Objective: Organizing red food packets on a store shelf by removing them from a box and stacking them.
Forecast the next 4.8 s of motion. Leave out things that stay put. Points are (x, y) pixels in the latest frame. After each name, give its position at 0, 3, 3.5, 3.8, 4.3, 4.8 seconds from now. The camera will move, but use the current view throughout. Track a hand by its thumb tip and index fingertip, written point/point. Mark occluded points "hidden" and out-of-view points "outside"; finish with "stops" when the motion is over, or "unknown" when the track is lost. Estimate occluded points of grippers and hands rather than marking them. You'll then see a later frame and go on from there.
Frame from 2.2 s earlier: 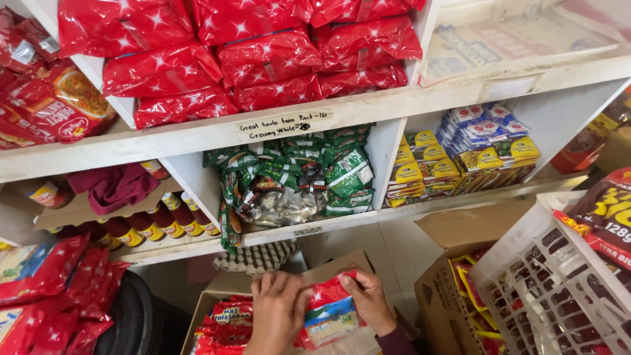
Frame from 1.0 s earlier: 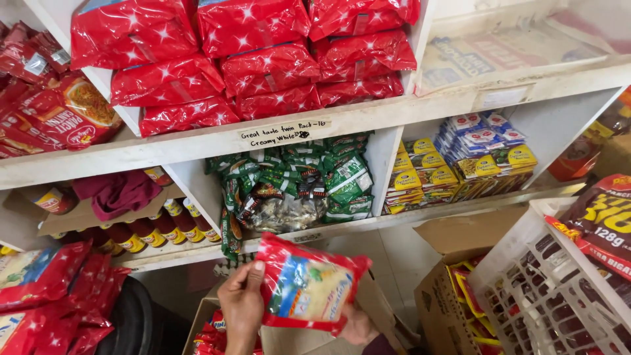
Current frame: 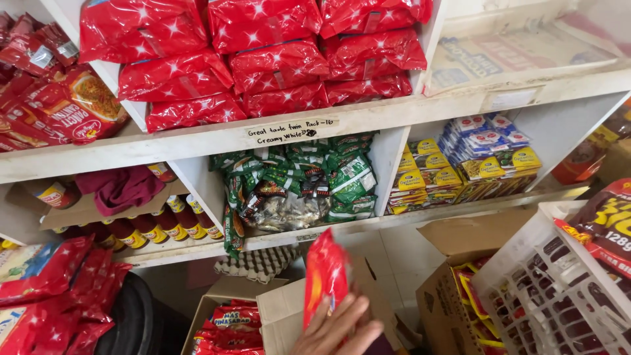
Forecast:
red Komeya noodle packet: (326, 281) (315, 306) (321, 297) (326, 289) (311, 291) (318, 309)
right hand: (364, 276)/(342, 272) (340, 308)/(300, 307) (339, 294)/(320, 291) (344, 283)/(329, 275) (324, 315)/(329, 275) (338, 288)/(340, 278)

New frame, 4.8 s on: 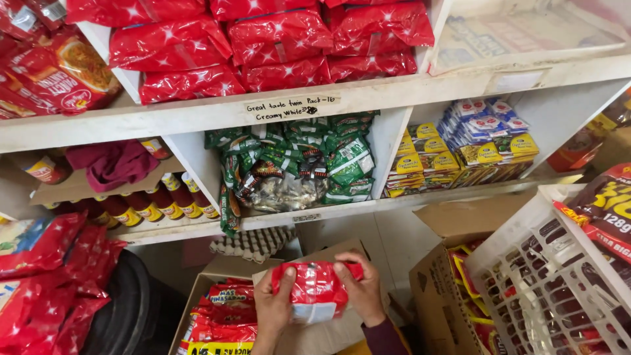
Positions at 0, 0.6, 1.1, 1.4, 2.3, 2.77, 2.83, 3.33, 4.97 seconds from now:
red Komeya noodle packet: (314, 290) (309, 297) (316, 284) (321, 279) (307, 281) (329, 291) (332, 293) (354, 299) (307, 220)
left hand: (291, 273)/(294, 272) (293, 287)/(289, 279) (332, 284)/(314, 258) (310, 272)/(299, 268) (285, 271)/(281, 273) (324, 278)/(320, 283) (331, 275)/(329, 280) (350, 273)/(327, 250) (285, 285)/(279, 249)
right hand: (335, 270)/(336, 260) (331, 285)/(338, 280) (328, 269)/(329, 267) (338, 263)/(340, 263) (334, 256)/(336, 255) (351, 239)/(345, 224) (358, 252)/(345, 229) (368, 268)/(335, 250) (336, 253)/(339, 220)

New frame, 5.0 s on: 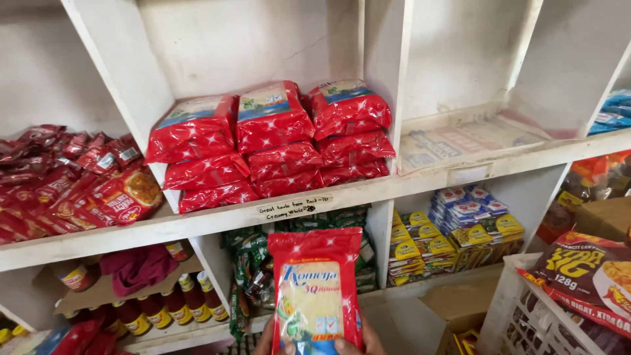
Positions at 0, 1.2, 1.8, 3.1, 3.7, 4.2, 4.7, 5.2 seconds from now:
red Komeya noodle packet: (315, 296) (319, 75) (318, 46) (202, 86) (182, 82) (184, 80) (184, 79) (190, 77)
left hand: outside/(290, 327) (303, 111)/(286, 97) (294, 60)/(285, 62) (169, 115)/(165, 86) (141, 121)/(144, 113) (138, 123)/(141, 107) (158, 114)/(161, 109) (178, 115)/(170, 95)
right hand: (343, 328)/(345, 295) (374, 117)/(375, 102) (364, 79)/(364, 74) (248, 49)/(242, 76) (218, 70)/(229, 69) (234, 98)/(220, 87) (240, 98)/(229, 91) (257, 84)/(256, 80)

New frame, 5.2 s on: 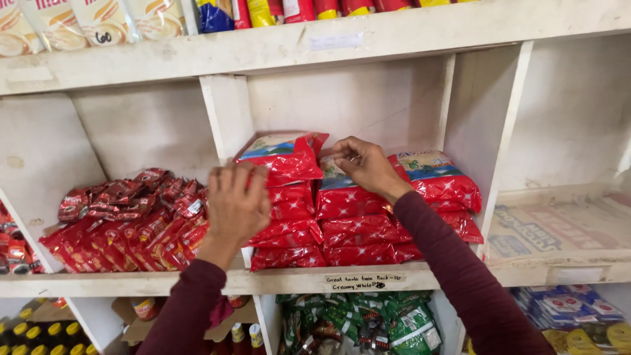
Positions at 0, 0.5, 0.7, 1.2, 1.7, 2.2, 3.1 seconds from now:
left hand: (262, 187)/(259, 171) (296, 176)/(300, 167) (299, 178)/(301, 169) (291, 188)/(294, 179) (281, 187)/(286, 143) (274, 182)/(292, 140) (236, 315)/(215, 292)
right hand: (334, 160)/(333, 156) (333, 149)/(325, 130) (327, 148)/(326, 137) (327, 151)/(330, 136) (319, 150)/(322, 137) (304, 136)/(301, 146) (334, 205)/(337, 188)

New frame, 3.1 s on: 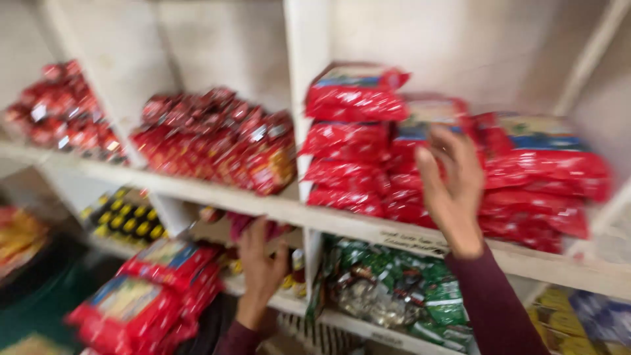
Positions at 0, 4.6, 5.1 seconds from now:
left hand: (283, 242)/(266, 217) outside outside

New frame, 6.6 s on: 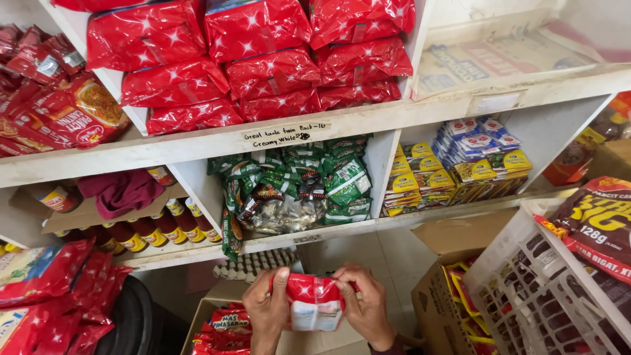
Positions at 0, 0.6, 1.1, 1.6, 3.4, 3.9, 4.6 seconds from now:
red Komeya noodle packet: (313, 301) (307, 313) (293, 313) (324, 299) hidden (318, 295) (310, 315)
left hand: (285, 272)/(288, 271) (304, 261)/(288, 275) (275, 257)/(258, 270) (276, 287)/(274, 288) unknown
right hand: (339, 280)/(341, 280) (313, 281)/(317, 282) (304, 282)/(317, 283) (348, 255)/(353, 258) unknown

